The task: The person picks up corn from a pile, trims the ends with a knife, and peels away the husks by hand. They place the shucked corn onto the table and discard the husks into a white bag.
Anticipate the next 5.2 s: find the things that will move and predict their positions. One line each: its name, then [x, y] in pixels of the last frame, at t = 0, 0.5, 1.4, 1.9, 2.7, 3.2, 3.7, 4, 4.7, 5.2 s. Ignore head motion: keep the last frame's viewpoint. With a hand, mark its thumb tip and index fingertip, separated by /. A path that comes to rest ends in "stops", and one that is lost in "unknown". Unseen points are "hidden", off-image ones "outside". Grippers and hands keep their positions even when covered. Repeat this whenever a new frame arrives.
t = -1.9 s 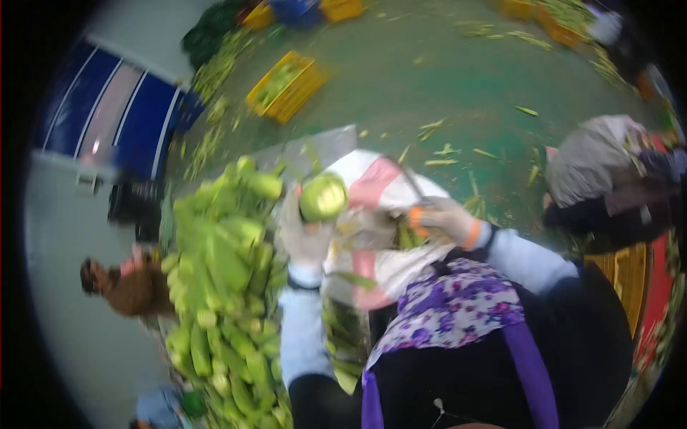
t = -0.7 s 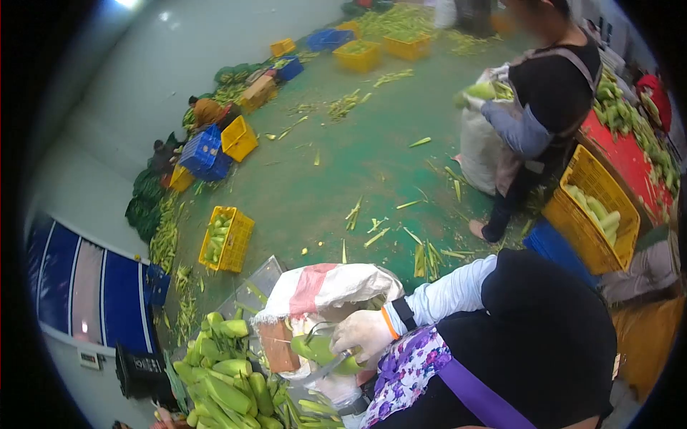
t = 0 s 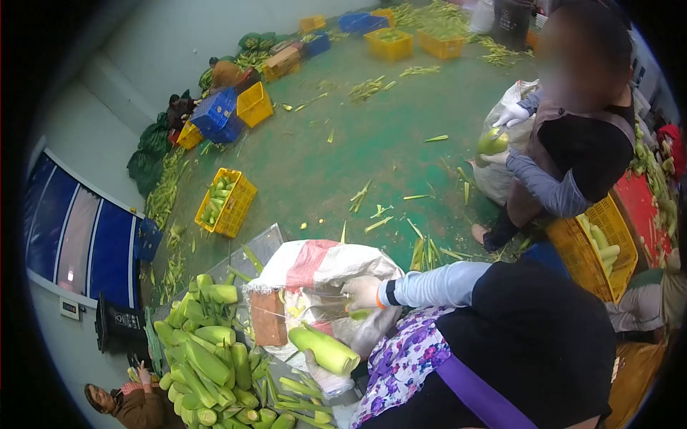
curved knife: [331, 295] [317, 342] [333, 308] [321, 340] [305, 326] [296, 317] [312, 294] [304, 292] [299, 288] [299, 323]
ear of corn: [323, 349] [328, 326] [329, 331] [330, 331] [322, 348] [316, 339] [323, 335] [314, 333] [314, 348] [326, 344]
left hand: [303, 354]/[314, 336] [310, 332]/[321, 316] [308, 330]/[317, 317] [312, 336]/[322, 321] [303, 360]/[322, 336] [327, 340]/[310, 326] [342, 342]/[313, 319] [332, 338]/[307, 323] [321, 349]/[305, 331] [344, 352]/[317, 332]
right hand: [345, 310]/[343, 294] [355, 343]/[334, 327] [336, 324]/[333, 315] [349, 338]/[344, 325] [342, 249]/[345, 246] [320, 335]/[316, 319] [323, 312]/[314, 300] [324, 320]/[318, 307] [323, 307]/[315, 294] [332, 340]/[318, 326]

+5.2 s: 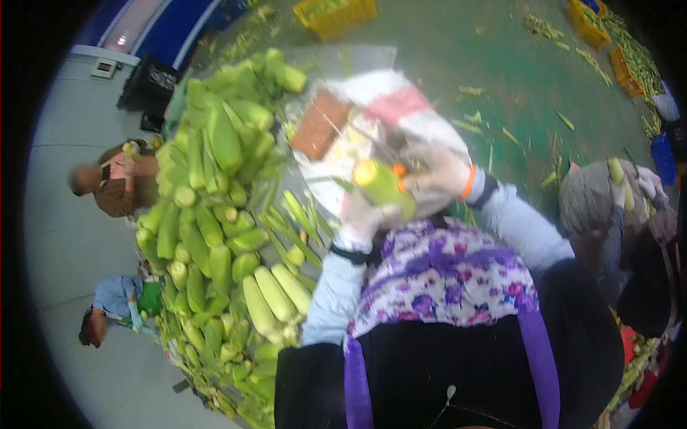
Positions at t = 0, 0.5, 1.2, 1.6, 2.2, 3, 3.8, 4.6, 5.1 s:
curved knife: [381, 148] [396, 153] [425, 158] [411, 165] [430, 167] [413, 139] [409, 119] [385, 135] [369, 146]
ear of corn: [383, 190] [392, 192] [395, 180] [399, 189] [384, 171] [363, 173] [387, 174] [270, 231] [309, 203]
left hand: [397, 213]/[382, 172] [404, 211]/[394, 171] [414, 203]/[399, 160] [420, 208]/[412, 166] [403, 192]/[390, 156] [345, 165]/[348, 144] [381, 186]/[369, 139] [253, 228]/[266, 207] [280, 202]/[300, 183]
right hand: [404, 192]/[397, 167] [411, 192]/[408, 168] [420, 185]/[415, 163] [427, 194]/[418, 175] [423, 191]/[415, 175] [404, 153]/[402, 140] [403, 155]/[399, 143] [426, 113]/[421, 112] [361, 192]/[361, 186]

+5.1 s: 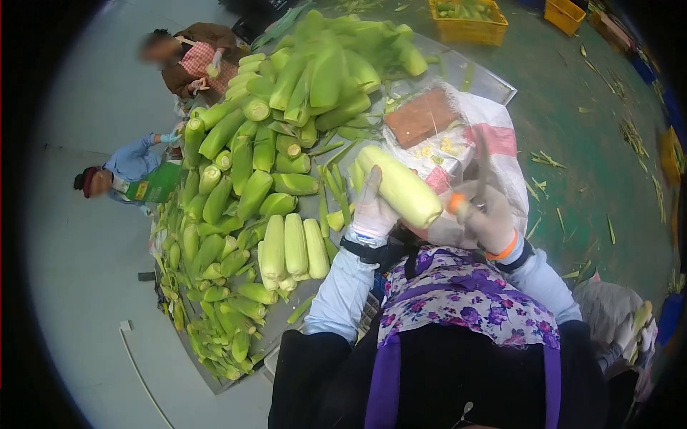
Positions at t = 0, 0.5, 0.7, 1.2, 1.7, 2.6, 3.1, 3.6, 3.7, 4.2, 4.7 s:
curved knife: [481, 172] [483, 195] [485, 196] [491, 199] [501, 204] [494, 192] [490, 187] [490, 187] [510, 178] [516, 180] [530, 167]
ear of corn: [399, 187] [340, 227] [391, 201] stops
ear of corn: [326, 73] [326, 73] [326, 73] [335, 84] [489, 173] [473, 205] [457, 199] [469, 199] [470, 203] [484, 194] [487, 189]
left hand: [370, 169]/[392, 162] [352, 204]/[320, 181] [343, 117]/[313, 97] [327, 73]/[332, 71] [465, 148]/[498, 161] [458, 190]/[481, 195] [441, 203]/[457, 186] [477, 227]/[482, 194] [476, 231]/[481, 195] [480, 213]/[476, 175] [482, 194]/[485, 165]
right hand: [454, 206]/[453, 200] [491, 219]/[496, 190] [483, 211]/[487, 184] [493, 225]/[508, 199] [511, 233]/[523, 203] [565, 190]/[573, 168] [494, 200]/[502, 175] [490, 217]/[493, 202] [500, 210]/[502, 195] [502, 204]/[504, 185] [511, 203]/[504, 180]

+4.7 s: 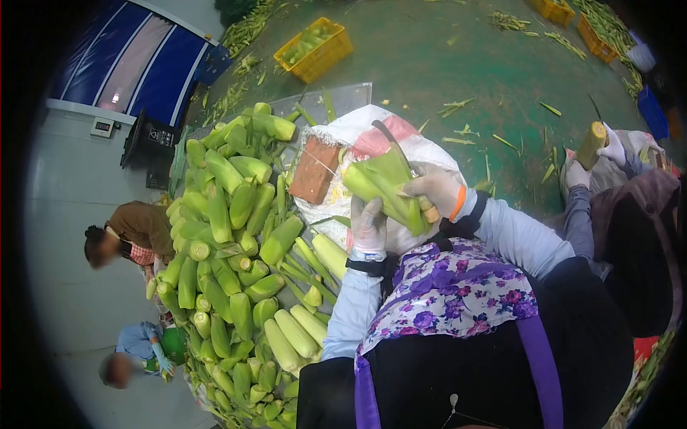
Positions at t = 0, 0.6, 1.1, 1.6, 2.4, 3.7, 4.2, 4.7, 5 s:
curved knife: [397, 148] [456, 168] [451, 167] [448, 166] [465, 106] [383, 208] [397, 215] [396, 182] [395, 167]
ear of corn: [381, 193] [353, 210] [350, 219] [319, 267] stops
ear of corn: [281, 240] [281, 240] [281, 240] [281, 240] [281, 240] [352, 187] [395, 203] [365, 245] [361, 228]
left hand: [378, 201]/[370, 174] [339, 213]/[348, 191] [358, 247]/[354, 231] [308, 248]/[290, 246] [311, 260]/[287, 255] [342, 197]/[354, 176] [366, 198]/[397, 183] [331, 255]/[383, 229] [341, 242]/[359, 215]
right hand: [402, 189]/[388, 175] [441, 160]/[422, 146] [401, 200]/[396, 176] [455, 189]/[454, 159] [457, 120]/[456, 81] [417, 215]/[401, 180] [428, 221]/[414, 190] [440, 119]/[434, 104] [402, 182]/[400, 157]

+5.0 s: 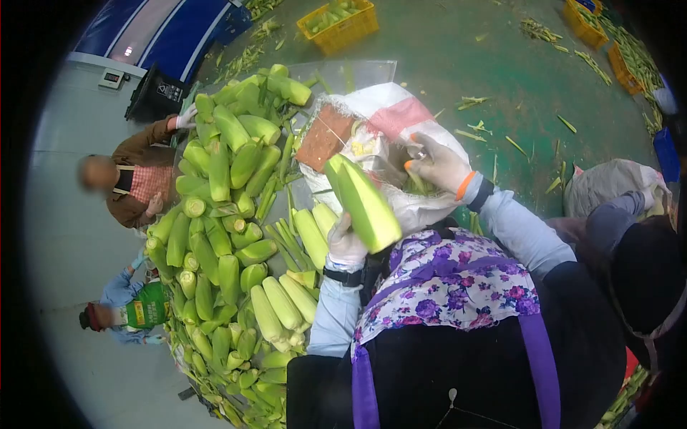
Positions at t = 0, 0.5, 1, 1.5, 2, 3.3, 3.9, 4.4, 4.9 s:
curved knife: [406, 148] [418, 159] [409, 135] [404, 128] [413, 158] [402, 188] [407, 184] [410, 174] [413, 163]
ear of corn: [363, 203] [383, 195] [384, 175] [380, 190] [391, 185] [413, 205] [411, 204] [404, 210] [399, 211]
left hand: [340, 214]/[362, 190] [398, 208]/[391, 178] [399, 188]/[382, 161] [388, 197]/[377, 169] [413, 205]/[397, 170] [427, 205]/[420, 187] [428, 200]/[418, 181] [423, 207]/[411, 187] [399, 212]/[393, 179]
right hand: [410, 164]/[412, 139] [415, 175]/[415, 164] [413, 175]/[413, 157] [417, 162]/[417, 141] [416, 191]/[410, 164] [433, 191]/[438, 183] [429, 186]/[433, 179] [465, 180]/[470, 175] [444, 179]/[435, 160]

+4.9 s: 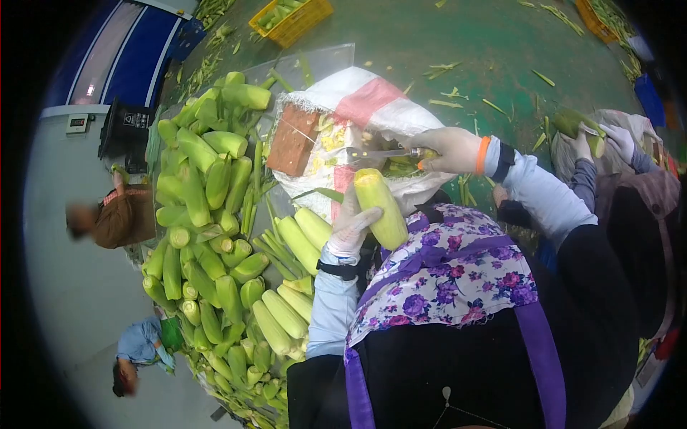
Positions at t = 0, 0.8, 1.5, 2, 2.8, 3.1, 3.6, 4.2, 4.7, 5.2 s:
curved knife: [386, 153] [378, 191] [395, 193] [372, 196] [384, 190] [380, 198] [413, 155] [398, 157] [389, 164] [431, 180]
ear of corn: [380, 208] [383, 213] [380, 220] [380, 195] [385, 210] [383, 212] [376, 213] [307, 239] [293, 267] [293, 267]
left hand: [380, 210]/[368, 173] [401, 230]/[394, 192] [397, 227]/[389, 189] [414, 202]/[392, 179] [401, 214]/[391, 182] [403, 215]/[393, 185] [397, 216]/[378, 185] [320, 230]/[293, 218] [273, 240]/[248, 234] [222, 189]/[206, 179]
right hand: [423, 165]/[410, 145] [418, 188]/[406, 172] [427, 189]/[414, 173] [408, 194]/[395, 177] [420, 191]/[410, 175] [416, 197]/[405, 180] [445, 160]/[438, 146] [424, 167]/[416, 149] [406, 176]/[403, 171] [431, 190]/[434, 177]

